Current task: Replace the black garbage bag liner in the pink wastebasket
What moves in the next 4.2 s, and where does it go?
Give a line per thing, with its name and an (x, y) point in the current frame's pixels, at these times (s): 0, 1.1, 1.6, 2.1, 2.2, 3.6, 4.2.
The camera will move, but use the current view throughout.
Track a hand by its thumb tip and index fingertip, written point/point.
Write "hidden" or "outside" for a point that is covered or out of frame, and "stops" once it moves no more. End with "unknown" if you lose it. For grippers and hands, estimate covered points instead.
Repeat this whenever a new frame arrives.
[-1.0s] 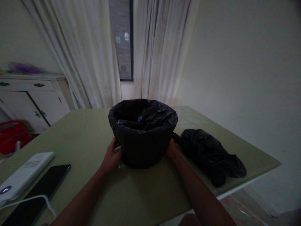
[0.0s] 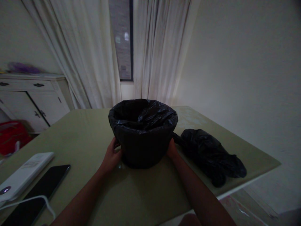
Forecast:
black garbage bag: (143, 131) (143, 131) (141, 131) (140, 131) (138, 129) (161, 160) (187, 191)
left hand: (127, 145)/(123, 135) (119, 141)/(120, 132) (114, 138)/(115, 130) (113, 137)/(117, 131) (114, 137)/(118, 132) (125, 168)/(121, 175) (155, 177)/(140, 180)
right hand: (159, 140)/(156, 139) (164, 105)/(164, 100) unknown

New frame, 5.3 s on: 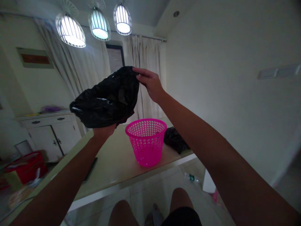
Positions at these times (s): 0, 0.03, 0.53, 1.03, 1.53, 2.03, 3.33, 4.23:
black garbage bag: (107, 100) (105, 102) (98, 142) (106, 145) (98, 144) stops
black garbage bag: (176, 139) (176, 139) (176, 139) (174, 138) (178, 130) (163, 97) (145, 129) (144, 130)
pink plastic wastebasket: (147, 143) (147, 143) (147, 143) (147, 143) (147, 143) (149, 144) (140, 150) (140, 150)
left hand: (120, 116)/(115, 101) (118, 116)/(113, 101) (112, 144)/(109, 139) (111, 156)/(113, 150) (122, 129)/(124, 127) (142, 133)/(139, 142) (136, 122)/(138, 122) (138, 127)/(137, 128)
right hand: (134, 77)/(132, 72) (134, 79)/(131, 74) (155, 108)/(155, 105) (173, 145)/(176, 132) (186, 127)/(184, 125) (178, 82)/(179, 77) (143, 127)/(138, 120) (146, 127)/(143, 124)

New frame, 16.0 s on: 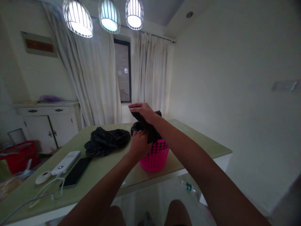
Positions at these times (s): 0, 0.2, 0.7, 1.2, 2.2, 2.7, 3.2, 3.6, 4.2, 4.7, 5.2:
black garbage bag: (149, 127) (144, 122) (153, 120) (151, 122) (152, 128) (158, 125) (158, 123) (160, 126) (162, 125) (151, 133) (152, 130)
left hand: (150, 138)/(151, 139) (147, 137)/(149, 135) (128, 118)/(129, 120) (119, 118)/(121, 112) (127, 111)/(129, 120) (149, 122)/(148, 122) (146, 120)/(146, 123) (152, 128)/(150, 119) (157, 132)/(154, 126) (151, 116)/(149, 118) (148, 115)/(150, 125)
right hand: (129, 110)/(128, 107) (119, 102)/(118, 94) (177, 94)/(176, 91) (187, 106)/(187, 100) (171, 120)/(172, 117) (186, 105)/(183, 105) (186, 110)/(182, 105) (176, 114)/(173, 119) (168, 117)/(165, 113) (148, 125)/(145, 124) (147, 114)/(149, 121)

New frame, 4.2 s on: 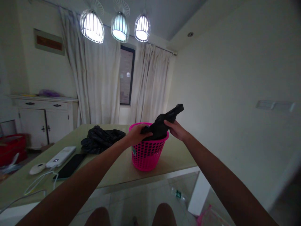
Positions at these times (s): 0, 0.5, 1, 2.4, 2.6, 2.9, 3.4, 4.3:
black garbage bag: (158, 128) (147, 134) (148, 131) (149, 132) (150, 133) (149, 133) (184, 107) (174, 146)
left hand: (152, 133)/(150, 127) (148, 118)/(146, 120) (146, 118)/(147, 127) (126, 123)/(126, 129) (128, 124)/(124, 120) (149, 142)/(147, 141) (126, 140)/(129, 136) (106, 146)/(108, 148)
right hand: (163, 120)/(161, 118) (145, 127)/(142, 126) (145, 116)/(146, 123) (161, 137)/(158, 137) (160, 129)/(154, 126) (149, 129)/(149, 128) (198, 105)/(200, 105) (169, 152)/(171, 144)

